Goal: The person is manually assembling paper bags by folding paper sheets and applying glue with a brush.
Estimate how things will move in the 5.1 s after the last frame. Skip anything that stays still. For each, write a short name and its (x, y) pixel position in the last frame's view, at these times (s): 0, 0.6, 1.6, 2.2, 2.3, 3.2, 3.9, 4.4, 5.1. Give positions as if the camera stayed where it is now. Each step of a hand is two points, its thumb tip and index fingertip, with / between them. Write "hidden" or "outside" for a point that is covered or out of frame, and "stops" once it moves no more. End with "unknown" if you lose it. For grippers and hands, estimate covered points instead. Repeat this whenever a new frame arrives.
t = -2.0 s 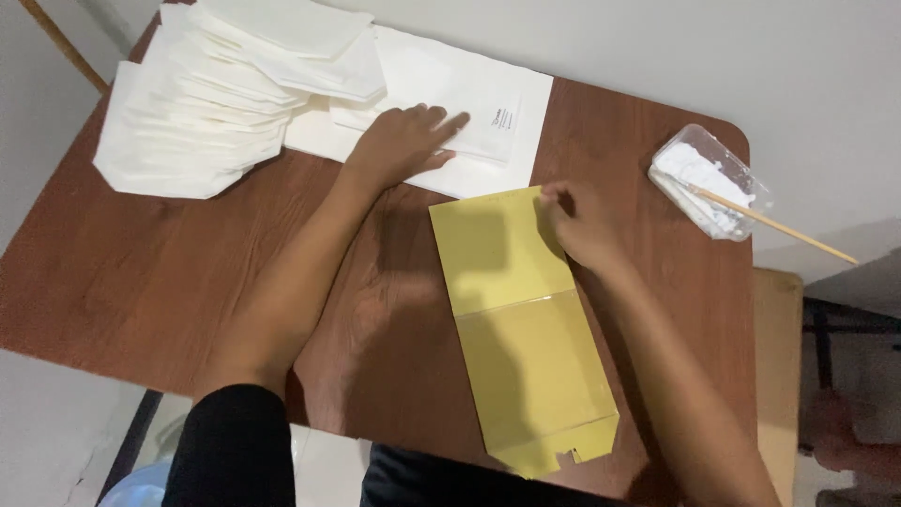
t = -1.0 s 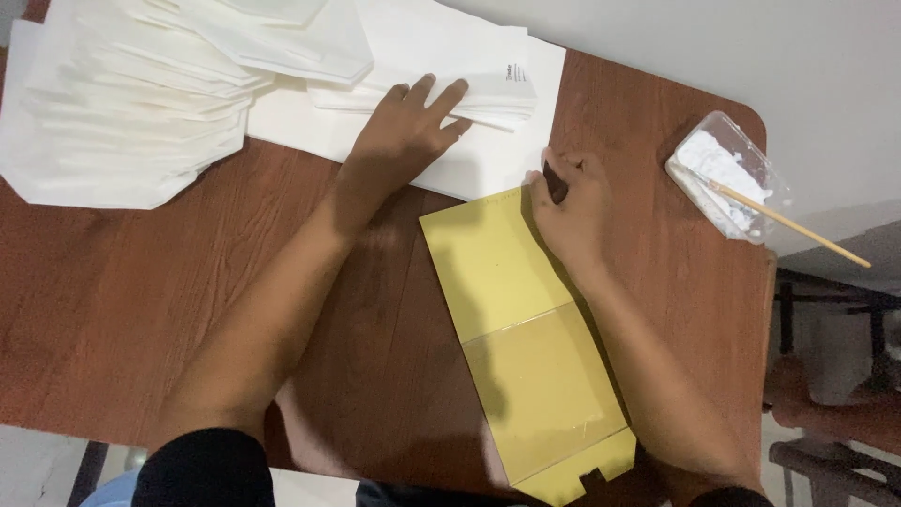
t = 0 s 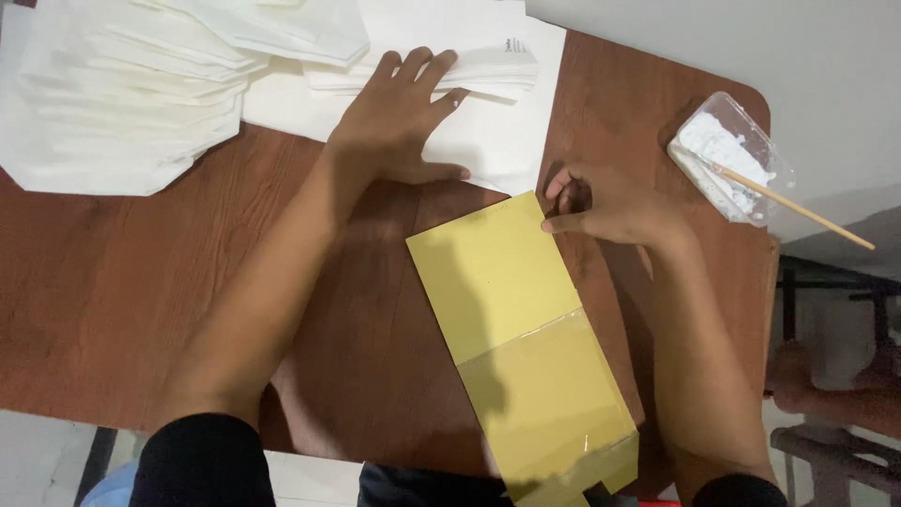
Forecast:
thin stack of white paper sheets: hidden (470, 122) (468, 121) (468, 123) (469, 123) (468, 126) (469, 127) (460, 126) (447, 123)
left hand: (462, 174)/(457, 89) (459, 203)/(457, 94) (469, 167)/(456, 99) (470, 170)/(454, 104) (470, 171)/(454, 105) (466, 170)/(453, 106) (468, 168)/(454, 106) (407, 100)/(460, 95) (410, 85)/(447, 70)
right hand: (544, 223)/(551, 205) (513, 193)/(534, 157) (533, 158)/(541, 140) (529, 156)/(537, 157) (528, 159)/(529, 157) (517, 189)/(522, 166) (526, 175)/(529, 168) (543, 178)/(535, 141) (527, 164)/(545, 100)

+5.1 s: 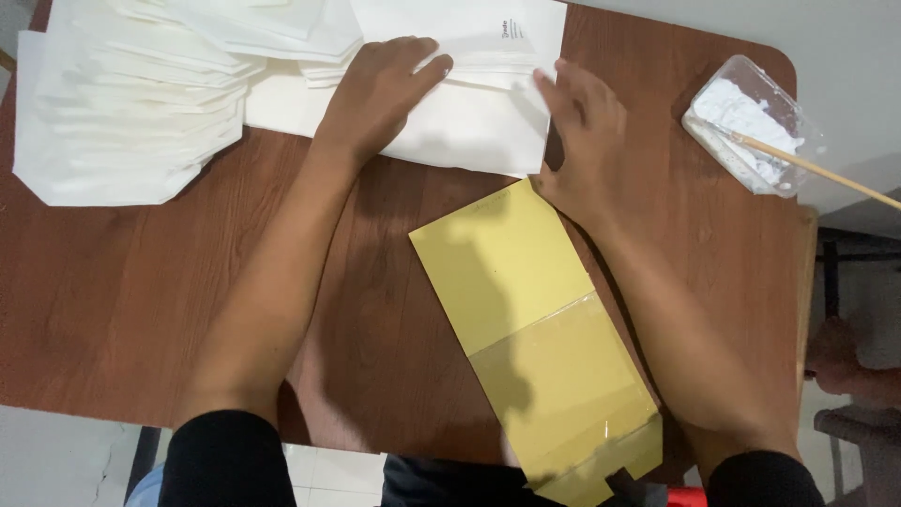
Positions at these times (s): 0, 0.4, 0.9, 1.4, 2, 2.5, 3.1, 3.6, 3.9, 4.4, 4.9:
yellow cardboard template: (538, 335) (538, 335) (538, 335) (538, 335) (538, 335) (538, 335) (538, 335) (526, 292) (530, 289) (598, 258) (618, 259)
thin stack of white paper sheets: (443, 113) (435, 108) (472, 125) (616, 303) outside (595, 401) (346, 295) (356, 293) (361, 297) (385, 329) (373, 347)
left hand: (403, 77)/(438, 58) (383, 67)/(416, 49) (385, 69)/(420, 51) (393, 86)/(416, 43) (600, 456)/(552, 454) (431, 421)/(440, 412) (230, 347)/(151, 327) (188, 358)/(152, 345) (204, 361)/(174, 357) (270, 370)/(231, 363) (476, 387)/(461, 350)
right hand: (527, 148)/(538, 80) (563, 141)/(528, 130) (663, 180)/(614, 158) (805, 446)/(808, 446) outside outside outside/(677, 457) (649, 491)/(642, 486) (657, 488)/(660, 490) (696, 455)/(708, 444) (727, 461)/(737, 455)

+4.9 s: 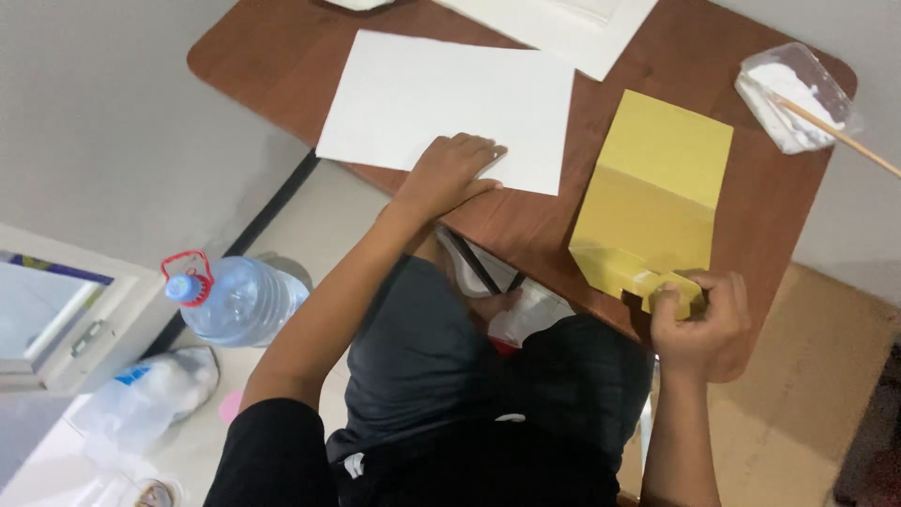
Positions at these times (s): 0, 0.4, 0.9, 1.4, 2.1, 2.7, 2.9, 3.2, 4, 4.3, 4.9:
yellow cardboard template: (653, 201) (667, 204) (669, 204) (666, 194) (672, 155) (676, 150) (683, 158) (740, 141) hidden hidden (696, 117)
thin stack of white paper sheets: (448, 110) (451, 117) (448, 122) (452, 119) (476, 93) (478, 91) (478, 94) (513, 121) (505, 131) (505, 131) (545, 150)
single white paper sheet: hidden hidden hidden hidden hidden hidden hidden hidden (688, 78) (663, 101) (591, 94)
left hand: (501, 185)/(502, 151) (486, 178)/(493, 167) (499, 187)/(498, 176) (498, 188)/(498, 178) (524, 196)/(523, 165) (521, 181)/(524, 160) (512, 168)/(523, 170) (537, 224)/(556, 219) (649, 294)/(650, 320) (641, 304)/(644, 325) (479, 246)/(494, 225)
right hand: (674, 287)/(684, 286) (686, 282)/(692, 290) (690, 274)/(701, 279) (683, 267)/(692, 270) (679, 269)/(684, 282) (674, 265)/(680, 278) (710, 282)/(703, 289) (733, 288)/(773, 298) unknown

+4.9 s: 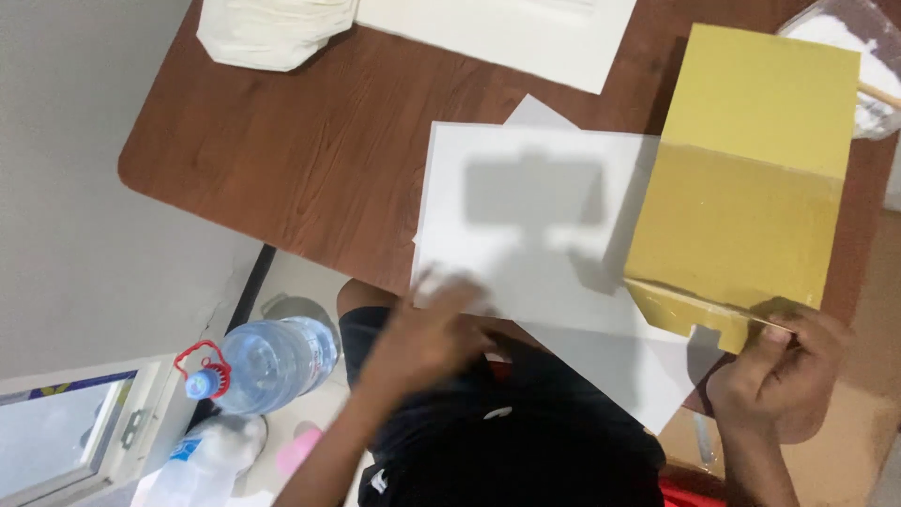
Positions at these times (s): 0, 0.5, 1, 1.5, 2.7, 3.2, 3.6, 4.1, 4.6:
yellow cardboard template: (746, 190) (695, 207) (681, 205) (698, 210) (711, 215) stops
thin stack of white paper sheets: (549, 225) (537, 231) (528, 220) (429, 188) (385, 187) (357, 176) stops
single white paper sheet: (641, 359) (641, 359) (641, 359) (641, 359) (641, 359) (641, 359) (708, 308) (719, 324) (723, 302)
left hand: (493, 345)/(505, 319) (418, 297)/(422, 297) (392, 276)/(408, 275) (258, 217)/(284, 213) (425, 242)/(400, 188) (482, 275)/(475, 218) (548, 338)/(561, 266) (562, 328)/(549, 260) (562, 304)/(550, 248)
right hand: (782, 331)/(776, 328) (705, 322)/(702, 322) (698, 317)/(695, 308) (743, 320)/(743, 311) (780, 328)/(778, 323) (773, 329)/(765, 326) (751, 336)/(739, 331) (714, 338)/(703, 326) (680, 349)/(694, 319)

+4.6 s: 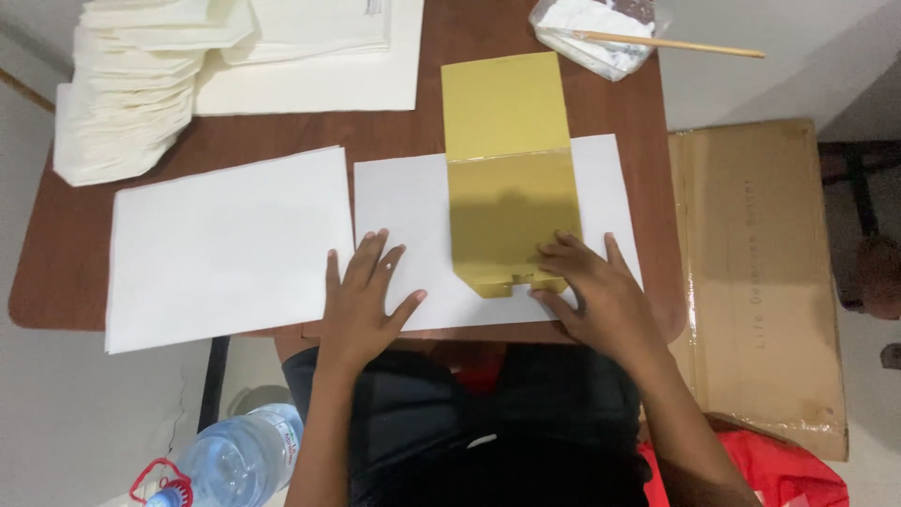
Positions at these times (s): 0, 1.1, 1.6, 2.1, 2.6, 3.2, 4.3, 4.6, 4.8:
yellow cardboard template: (511, 175) (506, 163) (485, 166) (489, 166) (493, 170) (500, 164) stops
single white paper sheet: (494, 237) (483, 220) (463, 236) stops
left hand: (426, 292)/(402, 248) (422, 292)/(410, 250) (399, 303)/(388, 246) (400, 304)/(386, 249) (394, 301)/(382, 252) (395, 302)/(382, 251) (392, 302)/(381, 250) (392, 302)/(380, 249) (389, 301)/(379, 258)
right hand: (539, 294)/(537, 264) (546, 281)/(536, 265) (520, 283)/(509, 254) (525, 283)/(516, 258) (534, 292)/(519, 261) (529, 287)/(522, 259) stops

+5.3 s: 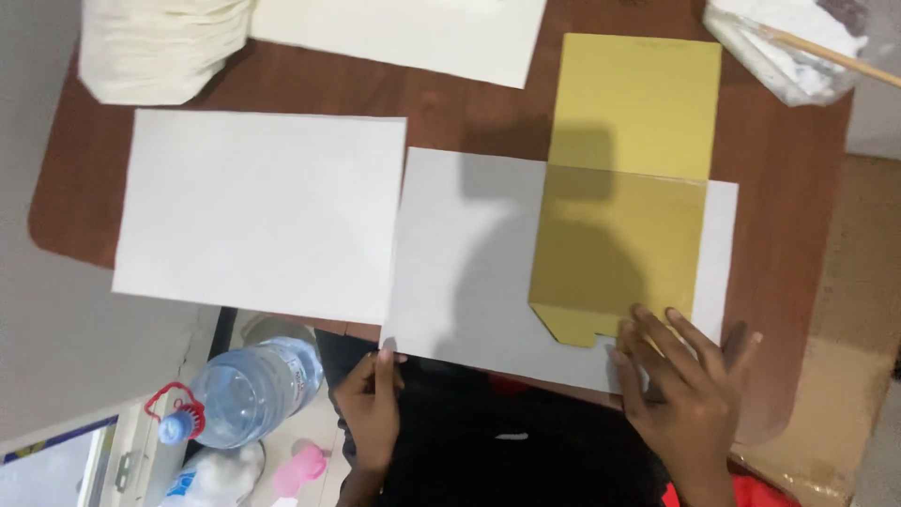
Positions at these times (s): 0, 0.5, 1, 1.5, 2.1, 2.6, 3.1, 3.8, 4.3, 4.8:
single white paper sheet: (549, 279) (569, 277) (626, 269) (639, 286) (636, 284) (625, 287) (599, 281) (579, 279) stops
left hand: (386, 348)/(402, 381) (438, 361)/(438, 376) (661, 406)/(643, 407) (690, 395)/(669, 401) (694, 395)/(681, 395) (570, 275)/(588, 227) (538, 315)/(544, 243) (537, 375)/(552, 276) (535, 309)/(551, 273) (544, 285)/(566, 216)
right hand: (624, 344)/(622, 339) (622, 348)/(622, 330) (651, 368)/(650, 324) (721, 355)/(718, 327) (713, 349)/(689, 321) (701, 348)/(690, 319) (671, 352)/(687, 316) (640, 350)/(648, 312) (637, 348)/(643, 325) (641, 336)/(640, 330)

